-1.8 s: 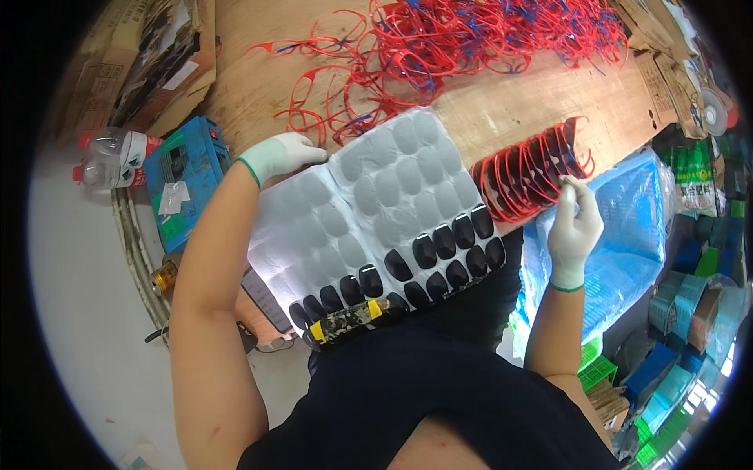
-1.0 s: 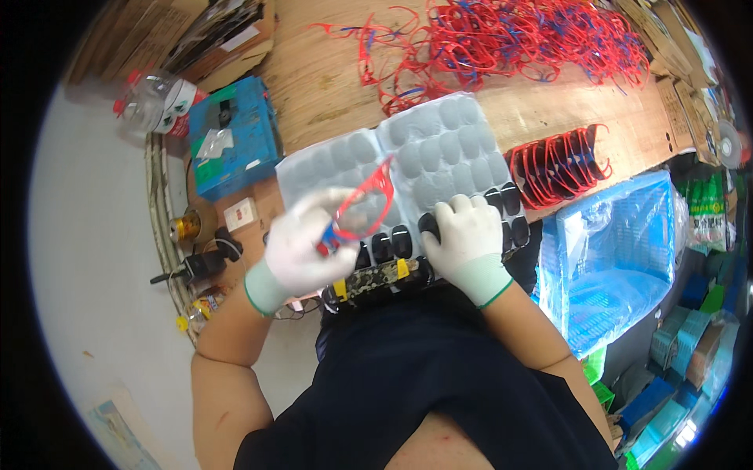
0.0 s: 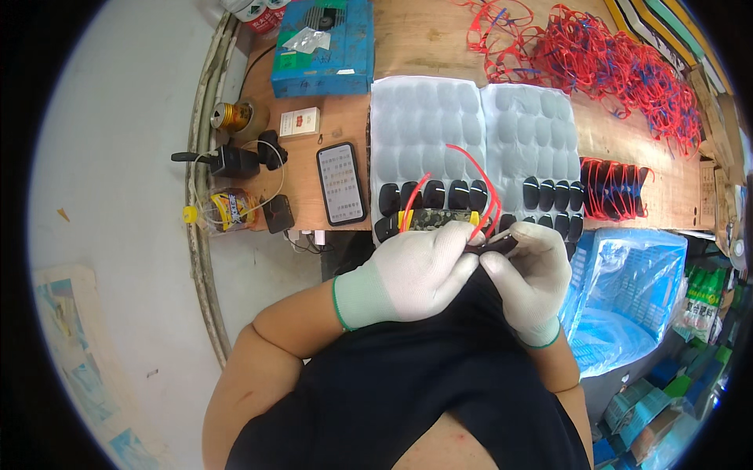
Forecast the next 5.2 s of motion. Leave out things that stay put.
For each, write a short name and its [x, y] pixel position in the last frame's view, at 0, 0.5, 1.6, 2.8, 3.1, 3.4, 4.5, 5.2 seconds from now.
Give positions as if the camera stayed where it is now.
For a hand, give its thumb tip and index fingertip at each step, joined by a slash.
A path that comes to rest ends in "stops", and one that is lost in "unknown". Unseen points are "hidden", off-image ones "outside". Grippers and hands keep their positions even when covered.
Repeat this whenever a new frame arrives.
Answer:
red and blue sunglasses frame: [471, 233] [484, 264] [500, 279] [542, 224] [519, 230] [523, 222] [519, 225] [535, 241]
dark sunglass lens: [500, 243] [496, 277] [509, 297] [561, 262] hidden hidden hidden hidden
dark sunglass lens: [478, 195] [478, 195] [478, 195] [510, 213] [527, 231] [532, 228] [526, 223] [537, 242]
left hand: [467, 263]/[472, 238] [474, 295]/[479, 286] [484, 310]/[514, 280] [504, 189]/[496, 174] [517, 210]/[522, 209] [522, 215]/[525, 219] [514, 243]/[525, 243] [526, 269]/[522, 271]
right hand: [489, 259]/[511, 227] [519, 267]/[491, 268] [502, 303]/[496, 304] [536, 267]/[558, 223] [532, 263]/[525, 252] [541, 254]/[532, 250] [530, 252]/[517, 247] [532, 278]/[533, 265]

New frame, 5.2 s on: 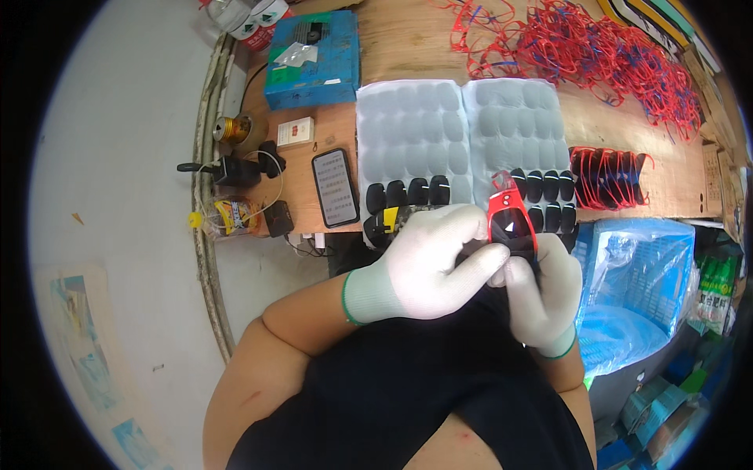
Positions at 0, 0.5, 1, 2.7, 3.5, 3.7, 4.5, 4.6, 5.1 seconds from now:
red and blue sunglasses frame: [511, 228] [505, 237] [559, 200] [626, 175] stops
red and blue sunglasses frame: hidden hidden hidden [414, 134] [443, 223] [462, 234] [474, 254] [470, 257] [485, 259]
dark sunglass lens: [511, 228] [514, 258] hidden hidden hidden hidden hidden hidden hidden
dark sunglass lens: [518, 183] [518, 183] [518, 183] [518, 183] [498, 244] [480, 237] [485, 265] [480, 266] [489, 274]
left hand: [498, 255]/[494, 258] [495, 274]/[514, 248] [490, 177]/[493, 167] [422, 177]/[422, 125] [434, 251]/[450, 235] [453, 263]/[464, 246] [454, 277]/[463, 272] [460, 274]/[474, 248] [461, 292]/[486, 266]
right hand: [508, 265]/[509, 253] [521, 265]/[494, 255] [582, 220]/[586, 209] [587, 183]/[592, 179] [493, 249]/[499, 215] [479, 257]/[499, 218] [485, 277]/[478, 276] [481, 281]/[478, 277] [481, 288]/[505, 246]

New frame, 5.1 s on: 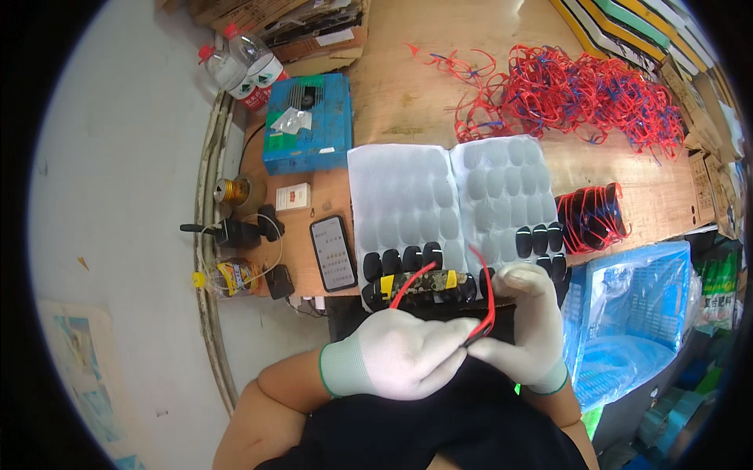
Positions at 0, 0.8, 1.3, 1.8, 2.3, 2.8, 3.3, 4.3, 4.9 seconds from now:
red and blue sunglasses frame: [473, 323] [538, 257] [535, 263] [532, 274] [457, 298] [465, 288] [479, 288] [494, 305] [575, 251]
dark sunglass lens: [478, 336] [534, 288] [527, 287] hidden hidden hidden hidden hidden hidden
dark sunglass lens: [432, 255] [432, 255] [427, 251] [425, 255] [453, 310] [461, 301] [478, 307] [495, 317] [579, 256]
left hand: [453, 353]/[474, 330] [431, 248]/[411, 238] [434, 261]/[413, 246] [418, 257]/[416, 242] [435, 295]/[454, 292] [445, 285]/[450, 288] [464, 304]/[469, 299] [474, 320]/[470, 321] [557, 140]/[543, 124]
right hand: [470, 349]/[491, 310] [518, 304]/[540, 253] [509, 301]/[536, 256] [516, 306]/[525, 280] [466, 334]/[453, 323] [476, 326]/[466, 315] [482, 324]/[478, 317] [482, 330]/[492, 331] [569, 266]/[577, 271]

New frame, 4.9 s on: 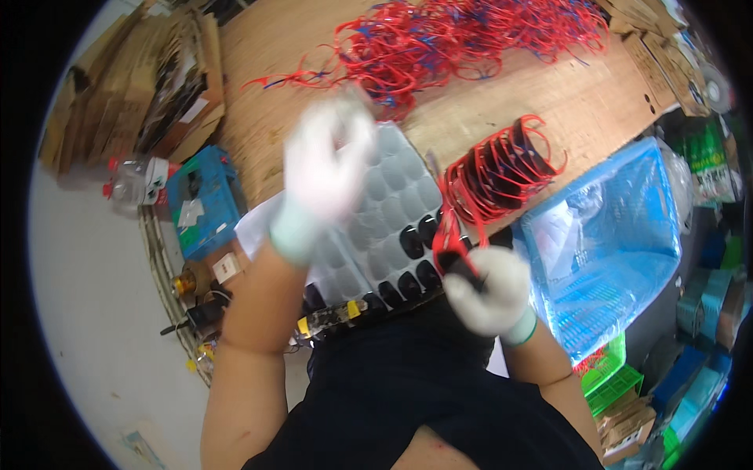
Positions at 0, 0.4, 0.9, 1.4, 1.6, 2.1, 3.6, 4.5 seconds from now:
red and blue sunglasses frame: [456, 251] [535, 140] [548, 144] stops
red and blue sunglasses frame: hidden [336, 124] [230, 201] [266, 315] [277, 326] [328, 366] [334, 379] [338, 344]
dark sunglass lens: [448, 223] [448, 223] [448, 223] [471, 217] [438, 256] [320, 376] [325, 393] [342, 374]
dark sunglass lens: [289, 314] [289, 314] [289, 314] [289, 314] [289, 314] [289, 314] [289, 314] [287, 348]
left hand: [377, 138]/[361, 122] [325, 110]/[320, 101] [228, 220]/[246, 222] [281, 345]/[262, 294] [283, 342]/[284, 313] [337, 386]/[344, 377] [331, 395]/[322, 382] [273, 335]/[278, 329]
right hand: [447, 277]/[461, 279] [541, 134]/[540, 140] [514, 166]/[521, 158] [473, 212]/[477, 204] [397, 304]/[393, 277] [344, 368]/[337, 349] [344, 392]/[347, 377] [350, 371]/[325, 346]

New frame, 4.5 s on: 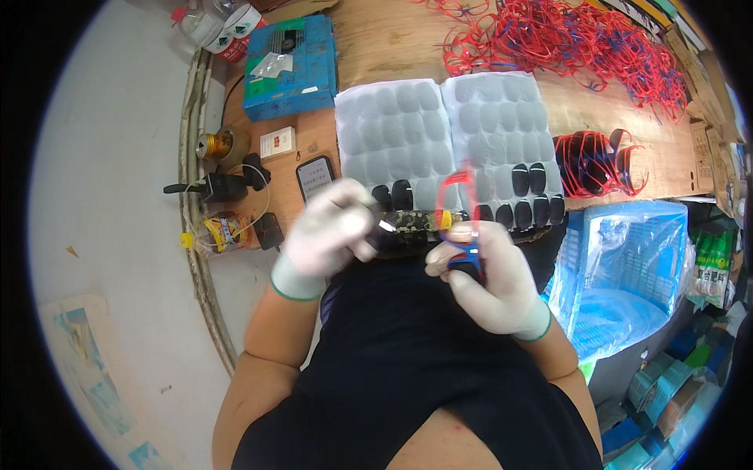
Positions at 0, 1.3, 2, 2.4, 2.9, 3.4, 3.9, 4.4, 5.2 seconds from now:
red and blue sunglasses frame: [626, 164] [626, 164] [626, 164] [626, 164] [626, 164] [616, 143] [615, 144] [605, 145] [600, 152]
red and blue sunglasses frame: [464, 235] [466, 219] [478, 203] [470, 202] [637, 160] [621, 147] [616, 150] [608, 151] [605, 156]
dark sunglass lens: [379, 229] [467, 229] [481, 206] [474, 204] hidden hidden hidden hidden hidden
left hand: [366, 209]/[368, 207] [448, 224]/[460, 220] [474, 226]/[478, 230] [475, 217]/[482, 199] [445, 183]/[446, 186] [479, 178]/[480, 183] [467, 184]/[471, 188] [494, 192]/[493, 198] [499, 200]/[501, 202]
right hand: [456, 275]/[451, 232] [481, 254]/[478, 243] [489, 234]/[479, 239] [481, 241]/[476, 239] [628, 167]/[640, 165] [615, 155]/[623, 146] [603, 160]/[605, 154] [606, 142]/[594, 145] [598, 142]/[587, 152]

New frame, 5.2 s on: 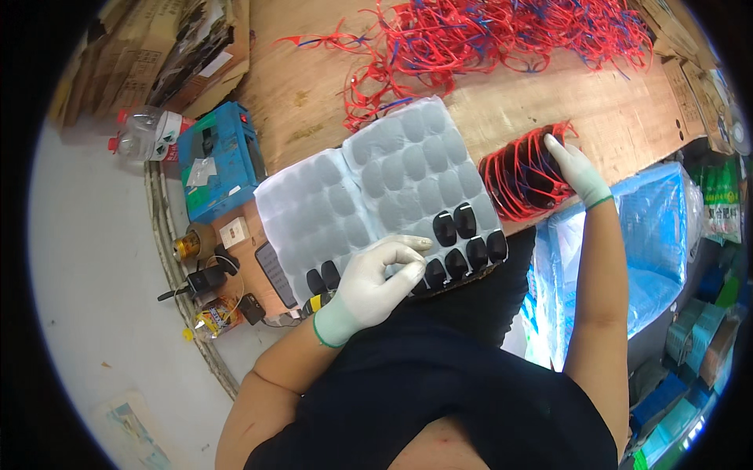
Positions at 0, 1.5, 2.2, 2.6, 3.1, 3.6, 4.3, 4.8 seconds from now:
tangled pile of red glasses frames: [488, 35] [488, 35] [519, 18] [503, 18] [499, 22] [447, 45] [412, 56] [412, 56]
left hand: [413, 268]/[419, 267] [365, 93]/[350, 87] [365, 13]/[369, 52] [379, 31]/[384, 37] [354, 46]/[355, 45] [290, 96]/[299, 81] [271, 281]/[269, 267] [301, 337]/[304, 329]
right hand: [547, 137]/[542, 148] [591, 213]/[595, 196] [619, 85]/[614, 83] [604, 1]/outside [585, 9]/[602, 25] [546, 15]/[568, 24] [504, 216]/[502, 200] [412, 304]/[408, 293]

